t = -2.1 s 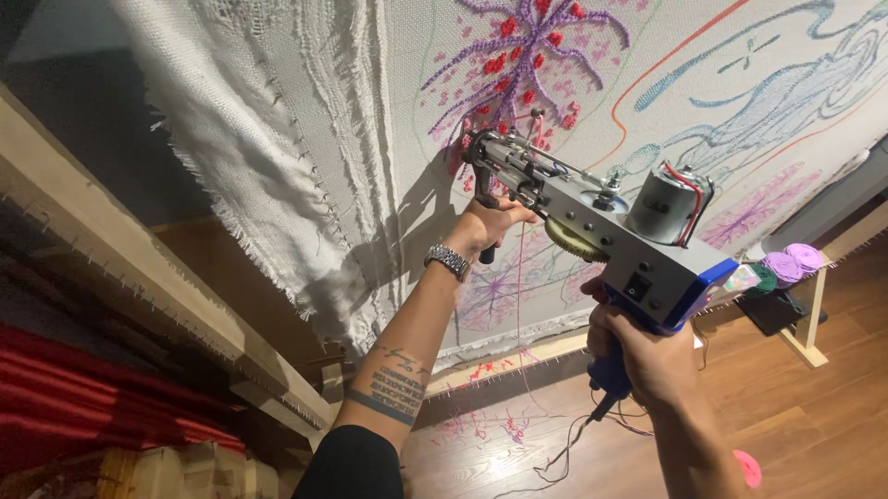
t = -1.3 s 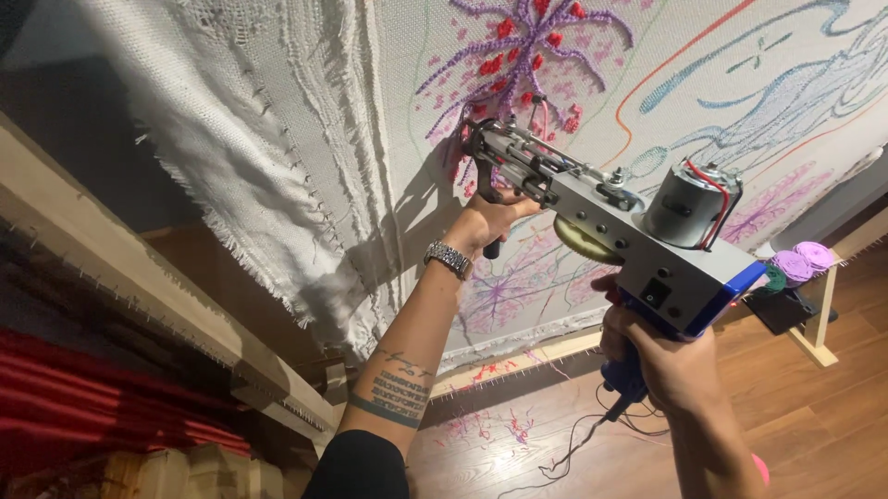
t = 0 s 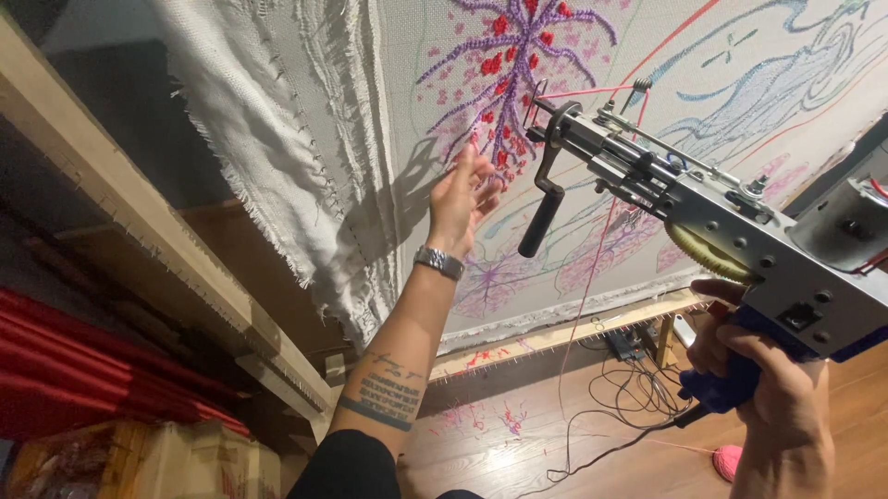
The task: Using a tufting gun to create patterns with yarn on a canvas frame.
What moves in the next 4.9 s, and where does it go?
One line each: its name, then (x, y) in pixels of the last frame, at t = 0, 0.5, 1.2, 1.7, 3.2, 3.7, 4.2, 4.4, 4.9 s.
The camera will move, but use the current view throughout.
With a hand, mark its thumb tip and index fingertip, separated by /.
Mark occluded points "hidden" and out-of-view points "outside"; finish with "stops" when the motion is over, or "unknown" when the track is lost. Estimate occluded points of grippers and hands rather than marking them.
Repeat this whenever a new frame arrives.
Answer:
grey and blue tufting gun: (749, 252) (744, 252) (722, 252) (719, 252) (690, 251) (679, 242) (683, 248) (691, 253) (683, 248)
pink yarn strand: (594, 270) (586, 272) (573, 273) (572, 273) (542, 291) stops
left hand: (466, 152)/(485, 163) (495, 168)/(499, 178) (464, 137)/(461, 123) (459, 130)/(458, 126) (565, 247)/(562, 248) (561, 247)/(559, 245) (563, 248)/(565, 240) stops
right hand: (728, 336)/(706, 284) (721, 339)/(702, 286) (706, 337)/(689, 285) (706, 336)/(684, 291) (688, 330)/(677, 293) (670, 322)/(651, 280) (677, 319)/(659, 288) (686, 330)/(668, 295) (676, 320)/(658, 285)

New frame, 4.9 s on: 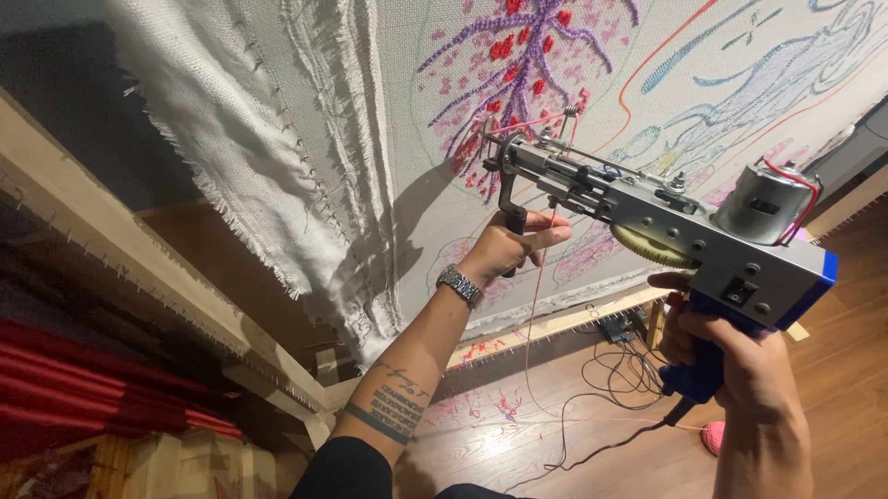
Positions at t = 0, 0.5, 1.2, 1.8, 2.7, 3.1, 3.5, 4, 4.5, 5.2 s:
grey and blue tufting gun: (694, 241) (645, 221) (640, 214) (687, 226) (772, 251) (758, 258) (746, 256) (743, 255) (747, 255) (705, 234)
pink yarn strand: (537, 284) (529, 256) (528, 244) (550, 263) (570, 283) (560, 294) (555, 295) (554, 298) (554, 298) (542, 280)
left hand: (565, 237)/(566, 229) (544, 200)/(542, 197) (537, 180)/(533, 183) (565, 204)/(566, 199) (600, 226)/(605, 229) (596, 238)/(604, 230) (586, 231)/(597, 231) (583, 234)/(590, 236) (583, 248)/(590, 254) (565, 219)/(566, 212)
right hand: (689, 319)/(668, 281) (637, 300)/(633, 262) (623, 285)/(619, 259) (679, 314)/(659, 265) (766, 351)/(727, 294) (750, 355)/(714, 307) (742, 352)/(707, 314) (746, 346)/(708, 311) (751, 350)/(703, 307) (704, 328)/(671, 283)

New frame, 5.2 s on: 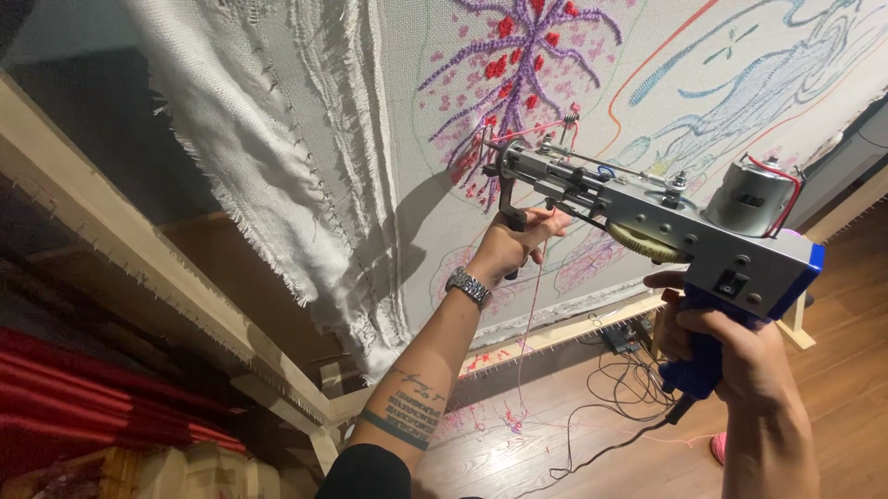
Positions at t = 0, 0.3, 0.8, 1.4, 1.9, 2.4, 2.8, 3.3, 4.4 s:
grey and blue tufting gun: (685, 234) (680, 233) (653, 226) (624, 222) (643, 221) (719, 246) (712, 247) (690, 239) (618, 216)
pink yarn strand: (537, 284) (531, 284) (529, 270) (523, 257) (530, 262) (553, 277) (557, 281) (536, 288) (532, 254)
left hand: (556, 226)/(557, 219) (553, 225)/(552, 220) (547, 207)/(550, 208) (536, 185)/(531, 183) (542, 197)/(546, 186) (572, 216)/(582, 212) (571, 231)/(575, 235) (561, 235)/(563, 234) (533, 184)/(528, 182)
right hand: (687, 321)/(655, 280) (678, 316)/(650, 278) (651, 310)/(636, 264) (616, 283)/(611, 271) (640, 297)/(632, 250) (707, 325)/(699, 300) (715, 334)/(696, 295) (698, 323)/(662, 276) (618, 283)/(614, 277)

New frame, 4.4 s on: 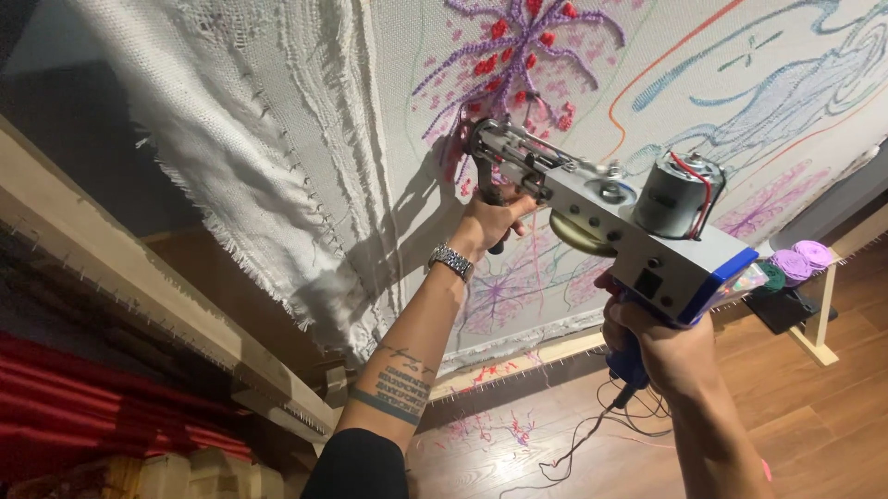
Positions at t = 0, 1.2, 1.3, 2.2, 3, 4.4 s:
grey and blue tufting gun: (622, 238) (756, 276) (758, 277) (745, 277) (703, 276) (695, 272)
pink yarn strand: (534, 270) (586, 287) (597, 289) (586, 292) (562, 302) (560, 296)
left hand: (537, 199)/(533, 196) (591, 234)/(595, 226) (570, 204)/(565, 204) (469, 164)/(466, 162) (535, 241)/(551, 228) (565, 250)/(567, 243)
right hand: (616, 312)/(611, 306) (740, 377)/(726, 318) (746, 381)/(722, 319) (742, 382)/(712, 318) (704, 374)/(668, 312) (697, 365)/(682, 337)

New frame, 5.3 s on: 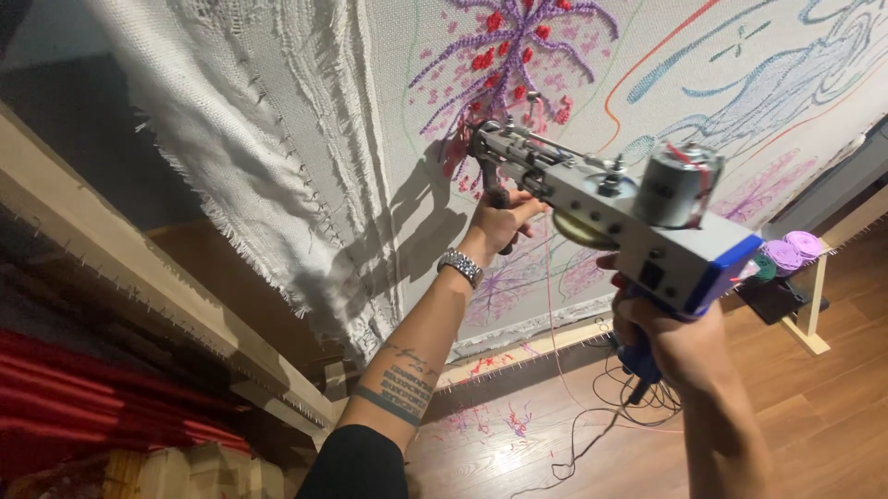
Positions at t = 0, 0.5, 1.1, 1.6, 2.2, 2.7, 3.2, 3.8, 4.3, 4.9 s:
grey and blue tufting gun: (624, 233) (612, 228) (666, 233) (717, 257) (690, 256) (664, 241) (616, 234) (656, 234) (716, 255) (722, 275)
pink yarn strand: (547, 270) (543, 264) (562, 274) (578, 284) (566, 293) (562, 283) (546, 265) (574, 271) (614, 285) (621, 307)
left hand: (541, 207)/(542, 204) (532, 191)/(526, 189) (561, 214)/(558, 210) (587, 234)/(592, 232) (573, 250)/(575, 244) (565, 228)/(563, 227) (536, 203)/(528, 210) (557, 209)/(559, 202) (588, 229)/(597, 222) (599, 258)/(601, 247)
right hand: (628, 315)/(619, 263) (608, 304)/(606, 286) (666, 329)/(643, 264) (722, 353)/(718, 323) (699, 353)/(667, 294) (663, 332)/(643, 279) (613, 308)/(608, 300) (654, 314)/(643, 263) (722, 352)/(710, 307) (743, 368)/(720, 338)

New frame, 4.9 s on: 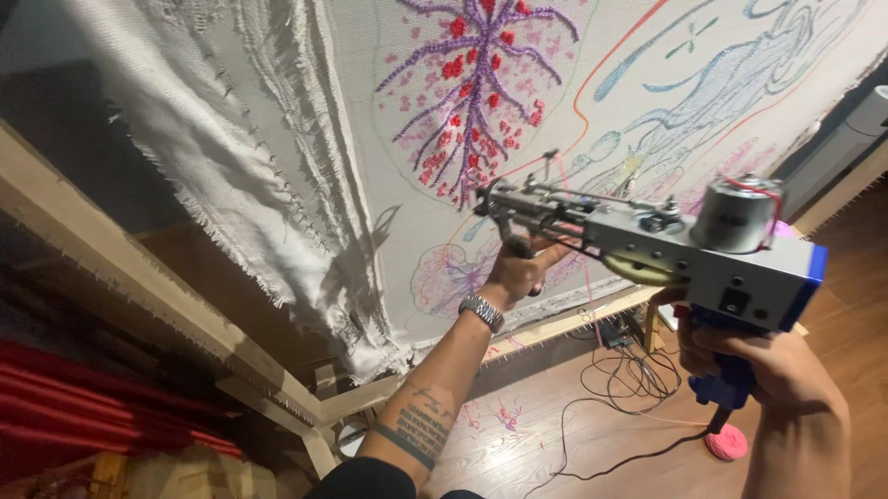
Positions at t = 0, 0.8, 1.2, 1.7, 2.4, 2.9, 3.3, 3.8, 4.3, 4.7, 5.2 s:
grey and blue tufting gun: (680, 256) (571, 277) (519, 274) (527, 282) (535, 289) (592, 306) (691, 401) (795, 476) (797, 451) (701, 321) (636, 252)
pink yarn strand: (590, 294) (492, 341) (496, 333) (496, 339) (505, 344) (529, 350) (611, 398) (668, 468) (732, 494) outside (759, 307)
left hand: (567, 247)/(569, 236) (461, 304)/(466, 317) (466, 307)/(467, 311) (468, 304)/(466, 314) (470, 316)/(462, 326) (490, 311)/(479, 322) (578, 329)/(565, 333) (693, 390)/(688, 405) (715, 411)/(705, 415) (625, 318)/(624, 323) (590, 267)/(583, 265)
right hand: (701, 344)/(680, 317) (526, 186)/(537, 164) (440, 152)/(452, 147) (458, 160)/(461, 163) (459, 170)/(467, 177) (557, 160)/(555, 156) (660, 348)/(635, 304) (687, 438)/(685, 431) (717, 474)/(729, 497) outside outside

